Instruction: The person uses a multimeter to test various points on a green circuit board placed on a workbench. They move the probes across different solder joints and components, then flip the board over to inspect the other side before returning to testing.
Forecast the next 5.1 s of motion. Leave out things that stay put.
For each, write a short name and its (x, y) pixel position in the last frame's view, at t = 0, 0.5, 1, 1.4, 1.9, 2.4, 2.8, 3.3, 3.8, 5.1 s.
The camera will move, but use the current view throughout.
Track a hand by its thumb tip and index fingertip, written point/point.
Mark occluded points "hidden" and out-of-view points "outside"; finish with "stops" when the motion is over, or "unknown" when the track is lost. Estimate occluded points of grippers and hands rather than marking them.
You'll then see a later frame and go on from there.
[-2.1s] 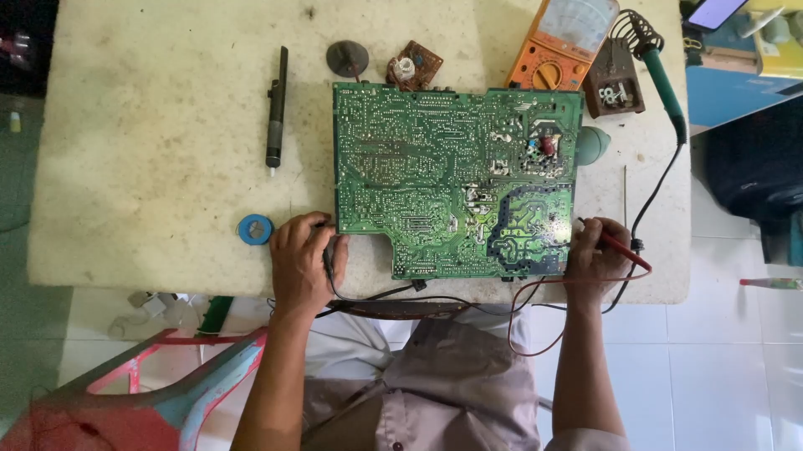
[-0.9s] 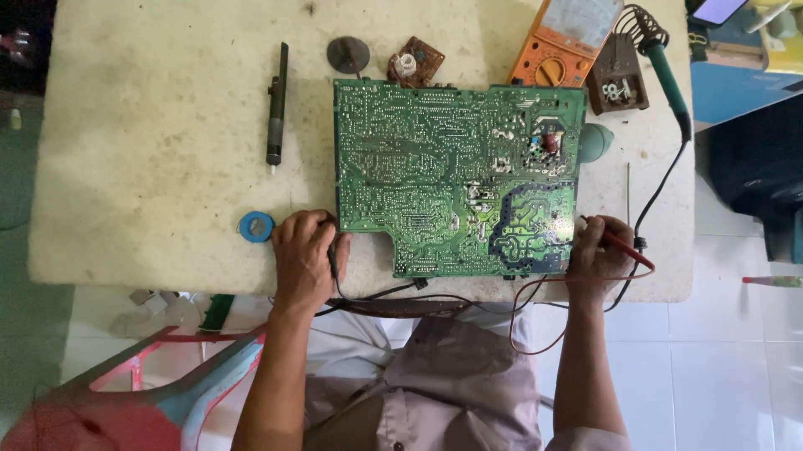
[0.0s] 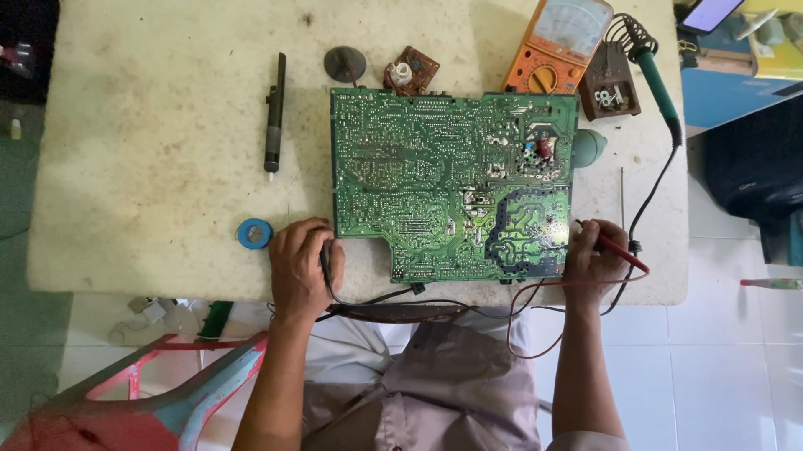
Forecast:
red multimeter probe: (617, 249) (617, 250) (620, 254) (620, 257) (624, 316) (523, 316) (406, 210) (417, 218) (422, 210) (421, 210)
black multimeter probe: (325, 261) (321, 261) (314, 265) (311, 267) (279, 272) (303, 213) (326, 199) (327, 201) (320, 200) (319, 200)
left hand: (337, 240)/(333, 240) (332, 239)/(332, 238) (321, 239)/(323, 237) (329, 241)/(321, 237) (290, 248)/(293, 233) (324, 194)/(313, 174) (341, 179)/(333, 159) (350, 183)/(338, 175) (335, 187)/(326, 177) (335, 185)/(327, 177)
right hand: (591, 222)/(591, 225) (591, 223)/(592, 226) (600, 228)/(597, 229) (599, 228)/(598, 229) (620, 291)/(613, 271) (499, 280)/(491, 259) (382, 192)/(387, 188) (396, 195)/(403, 194) (402, 191)/(409, 189) (400, 189)/(408, 188)

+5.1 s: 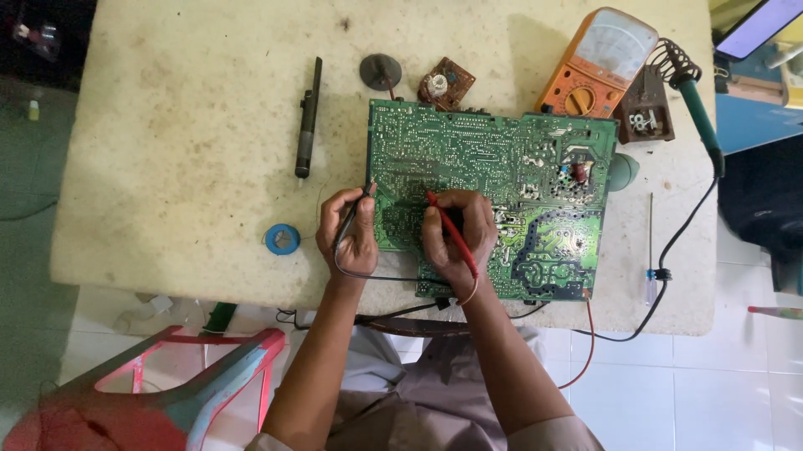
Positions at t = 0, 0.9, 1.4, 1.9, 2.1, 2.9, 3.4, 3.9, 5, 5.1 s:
red multimeter probe: (453, 233) (453, 232) (478, 228) (677, 373) (663, 370) (585, 357) (578, 355) (583, 363) (568, 264) (584, 305)
black multimeter probe: (350, 215) (351, 216) (350, 217) (331, 257) (337, 257) (348, 258) (348, 259) (348, 258) (352, 244) (354, 239)
left hand: (367, 202)/(360, 193) (367, 201)/(361, 194) (367, 203)/(361, 194) (341, 246)/(335, 234) (352, 244)/(343, 229) (362, 243)/(354, 229) (363, 245)/(355, 231) (364, 244)/(356, 230) (365, 233)/(359, 223) (367, 227)/(358, 216)
right hand: (432, 210)/(441, 210) (432, 210)/(440, 209) (459, 200)/(459, 191) (667, 334)/(665, 318) (655, 334)/(658, 314) (527, 326)/(582, 322) (523, 321)/(574, 318) (530, 334)/(579, 328) (564, 227)/(585, 223) (584, 268)/(616, 270)

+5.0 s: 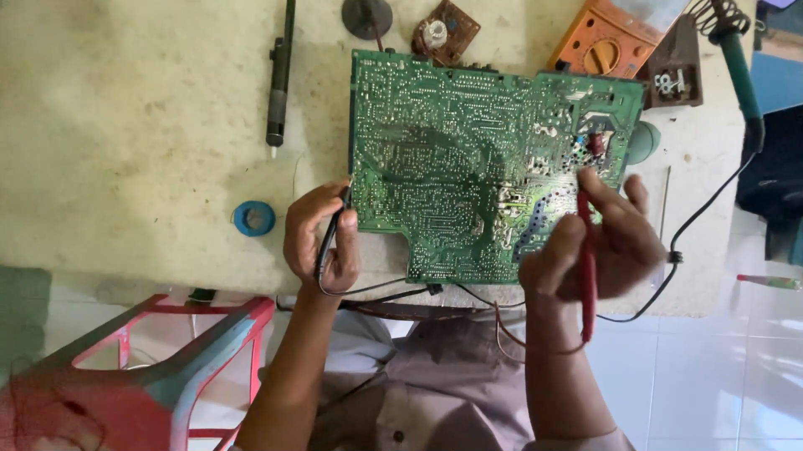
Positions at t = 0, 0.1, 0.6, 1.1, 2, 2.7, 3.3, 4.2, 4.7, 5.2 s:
red multimeter probe: (587, 263) (603, 312) (642, 417) (533, 174) (511, 169) (512, 170) (512, 169) (529, 181) (559, 178) (546, 174)
black multimeter probe: (331, 229) (333, 222) (339, 227) (340, 215) (326, 231) stops
left hand: (346, 216)/(339, 204) (348, 208)/(339, 195) (359, 207)/(351, 196) (362, 199)/(351, 187) (347, 208)/(349, 205) stops
right hand: (585, 218)/(612, 215) (605, 267)/(646, 274) (629, 356)/(687, 383) (504, 143)/(516, 135) (482, 143)/(491, 143) (482, 142)/(490, 142) (482, 143)/(490, 142) (502, 152)/(508, 154) (530, 146)/(540, 147) (510, 147)/(517, 147)

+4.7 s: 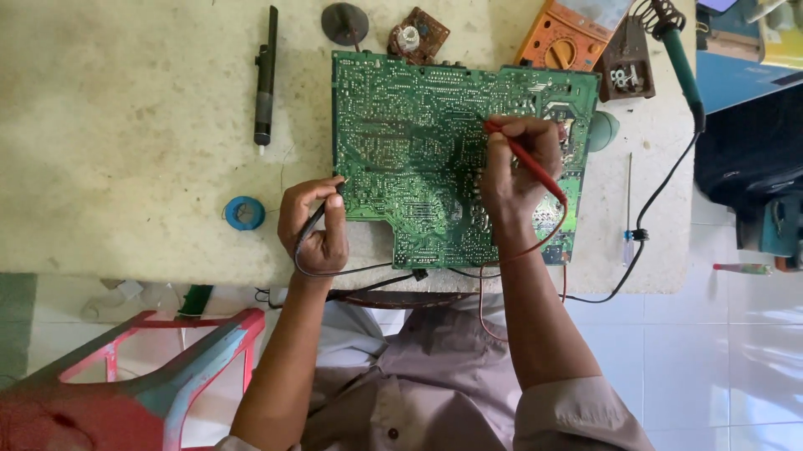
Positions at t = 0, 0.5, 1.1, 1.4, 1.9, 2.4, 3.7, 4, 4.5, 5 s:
red multimeter probe: (524, 159) (513, 157) (519, 157) (532, 160) (544, 166) (549, 166) (584, 210) (577, 223) (564, 221) (545, 217)
right hand: (497, 133)/(506, 132) (479, 135)/(486, 134) (486, 131)/(494, 131) (496, 133)/(506, 132) (513, 138)/(519, 137) (518, 135)/(560, 120) (560, 172)/(620, 173) (557, 182)/(608, 185) (542, 182)/(590, 180) (522, 183)/(569, 183)

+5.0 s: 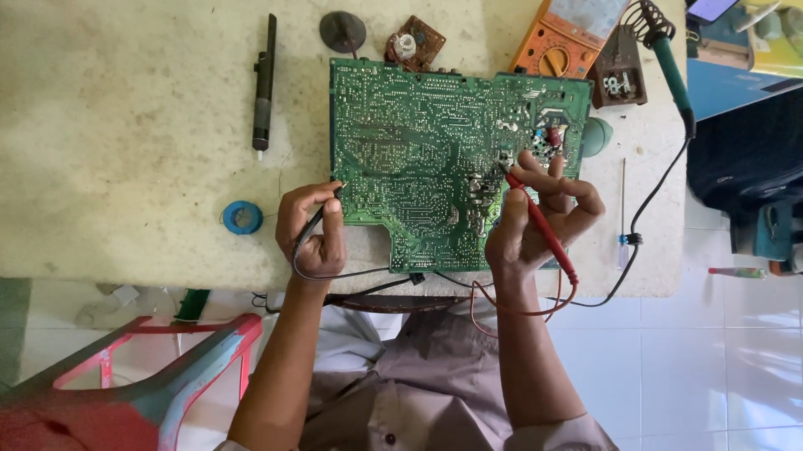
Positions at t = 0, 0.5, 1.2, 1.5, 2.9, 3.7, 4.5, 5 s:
red multimeter probe: (540, 222) (527, 226) (501, 197) (498, 211) (479, 204) (463, 186) stops
black multimeter probe: (315, 219) (316, 218) (314, 219) (314, 219) (314, 221) (313, 220) (307, 230) (311, 259)
left hand: (332, 198)/(335, 195) (332, 199)/(335, 195) (332, 199)/(333, 195) (332, 198)/(333, 196) (333, 199)/(334, 195) (331, 199)/(332, 195) (321, 210)/(321, 203) (323, 241)/(324, 233)
right hand: (517, 188)/(563, 188) (502, 195)/(547, 192) (475, 175)/(501, 171) (470, 185)/(499, 183) (452, 175)/(463, 176) (437, 162)/(446, 169) stops

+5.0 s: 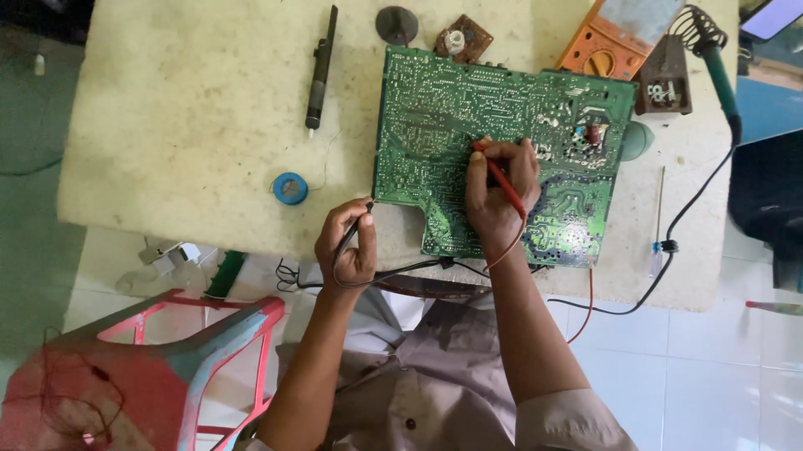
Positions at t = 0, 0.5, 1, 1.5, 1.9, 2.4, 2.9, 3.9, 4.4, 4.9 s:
right hand: (477, 150)/(484, 157) (487, 157)/(490, 160) (490, 161)/(491, 159) (490, 161)/(492, 159) (490, 159)/(491, 160) (490, 160)/(492, 159) (488, 159)/(493, 158) (489, 158)/(493, 161) (487, 155)/(492, 155) (482, 151)/(491, 152)

